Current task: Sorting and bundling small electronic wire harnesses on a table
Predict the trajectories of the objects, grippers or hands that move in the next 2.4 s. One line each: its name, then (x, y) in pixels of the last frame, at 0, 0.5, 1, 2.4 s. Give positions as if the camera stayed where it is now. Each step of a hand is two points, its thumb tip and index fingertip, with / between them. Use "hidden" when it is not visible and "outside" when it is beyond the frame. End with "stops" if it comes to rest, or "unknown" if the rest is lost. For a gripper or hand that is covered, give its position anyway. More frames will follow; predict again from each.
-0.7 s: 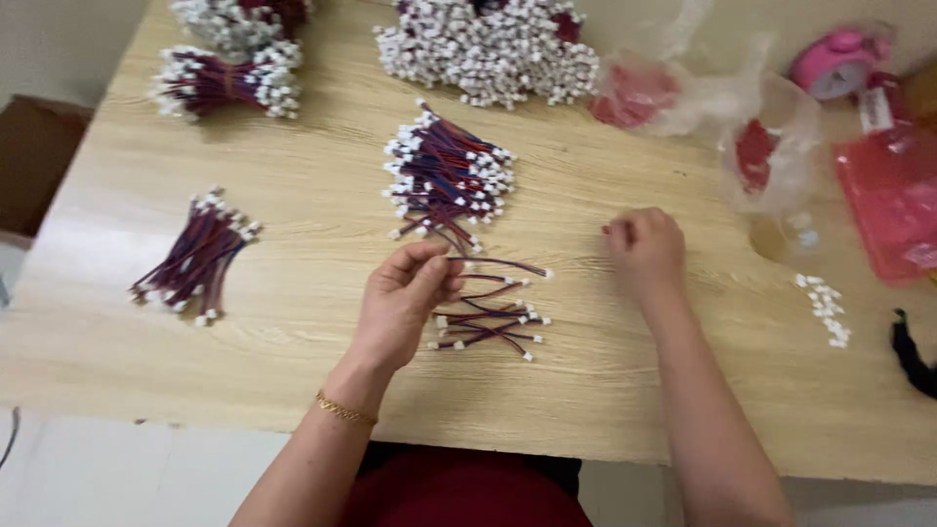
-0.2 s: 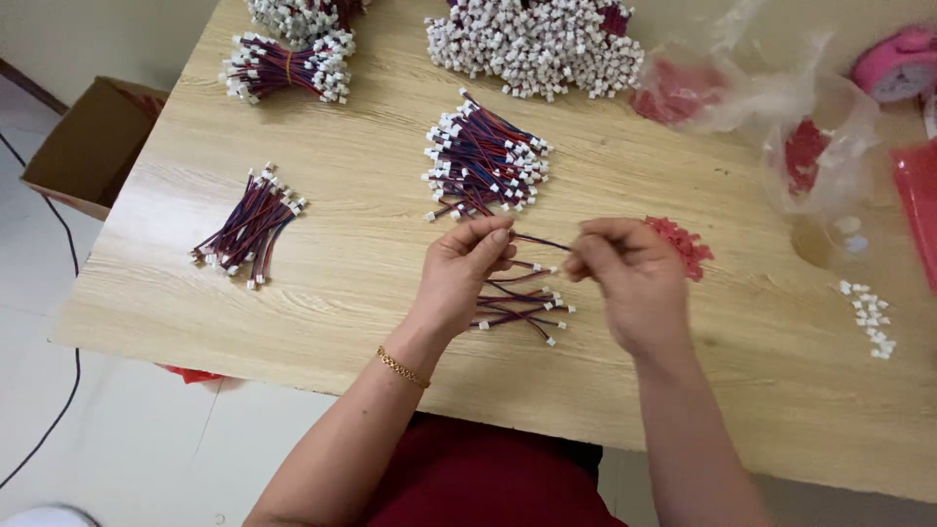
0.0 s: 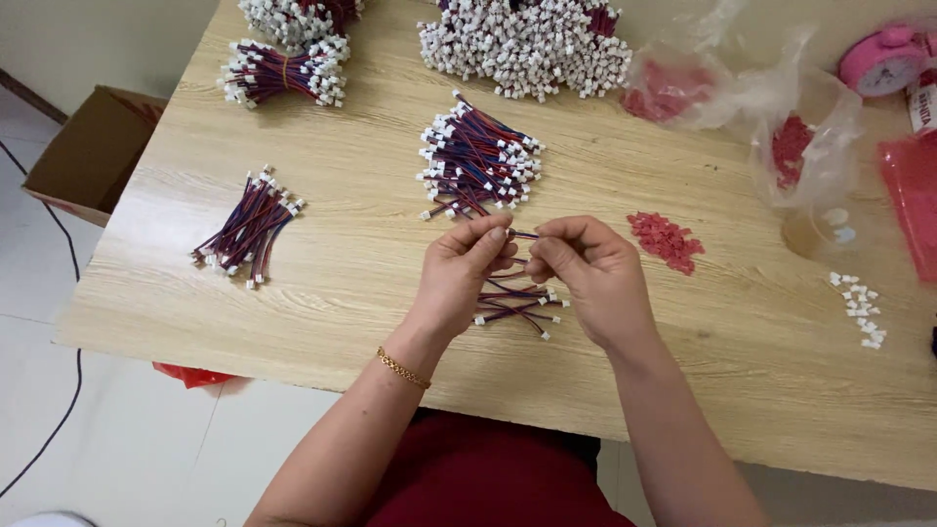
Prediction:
red and blue wire harness with white connectors: (527, 236) (519, 232) (496, 228) (570, 208)
left hand: (501, 232)/(505, 219) (506, 234)/(498, 212) (492, 232)/(488, 212) (550, 269)/(538, 242)
right hand: (540, 241)/(541, 233) (520, 237)/(527, 226) (500, 233)/(498, 216) (568, 187)/(578, 181)

